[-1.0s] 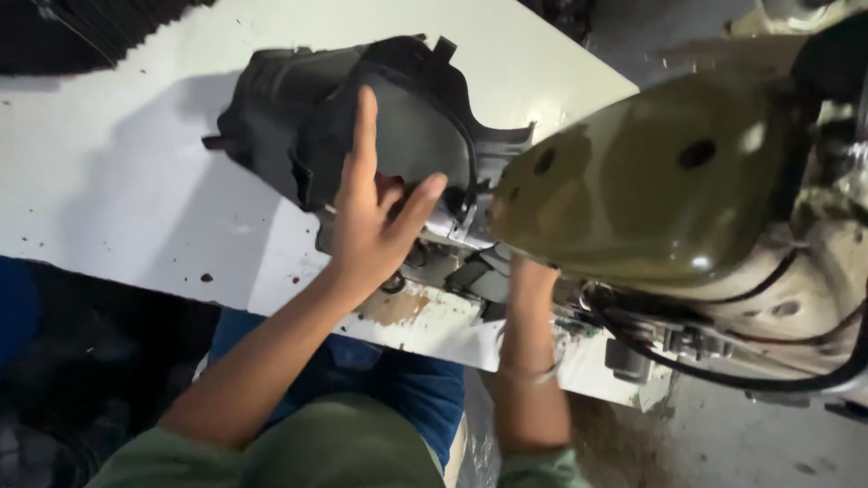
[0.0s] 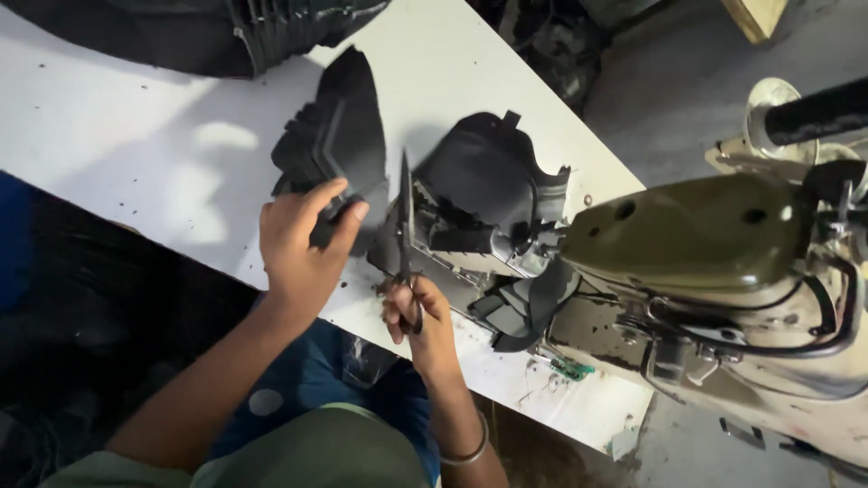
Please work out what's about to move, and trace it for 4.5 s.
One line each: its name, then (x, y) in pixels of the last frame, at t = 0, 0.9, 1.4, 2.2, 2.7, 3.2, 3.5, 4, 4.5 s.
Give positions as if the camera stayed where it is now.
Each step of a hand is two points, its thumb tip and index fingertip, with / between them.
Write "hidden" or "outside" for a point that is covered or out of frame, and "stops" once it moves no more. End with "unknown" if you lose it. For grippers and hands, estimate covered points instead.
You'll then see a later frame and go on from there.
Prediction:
black shoe upper: (334, 142) outside hidden hidden hidden hidden hidden hidden hidden
black shoe upper: hidden hidden (345, 241) (388, 318) (381, 328) (379, 329) (382, 324) (368, 303) (362, 294)
left hand: (363, 210)/(344, 188) (239, 9)/outside (375, 311)/(371, 298) (404, 387)/(405, 361) (407, 411)/(406, 366) (406, 404)/(408, 372) (408, 401)/(411, 374) (390, 388)/(384, 359) (380, 374)/(373, 344)
right hand: (400, 291)/(389, 298) (400, 302)/(414, 294) (401, 326)/(406, 315) (494, 388)/(495, 387) (429, 407)/(435, 393) (441, 385)/(439, 379) (444, 380)/(434, 382) (535, 310)/(526, 305) (565, 300)/(580, 295)

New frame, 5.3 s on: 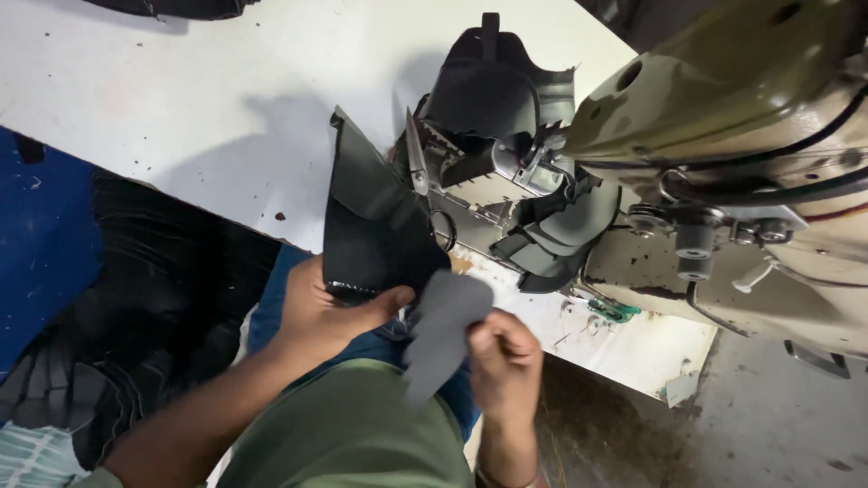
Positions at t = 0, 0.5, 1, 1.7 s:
black shoe upper: (376, 224) (373, 206) (388, 199) (382, 201)
grey wing-shaped lining piece: (442, 329) (379, 311) (408, 297) (412, 260)
left hand: (398, 298)/(390, 278) (387, 312)/(380, 284) (394, 304)/(401, 283) (418, 290)/(418, 278)
right hand: (481, 334)/(485, 317) (418, 315)/(463, 322) (440, 298)/(478, 308) (442, 289)/(485, 275)

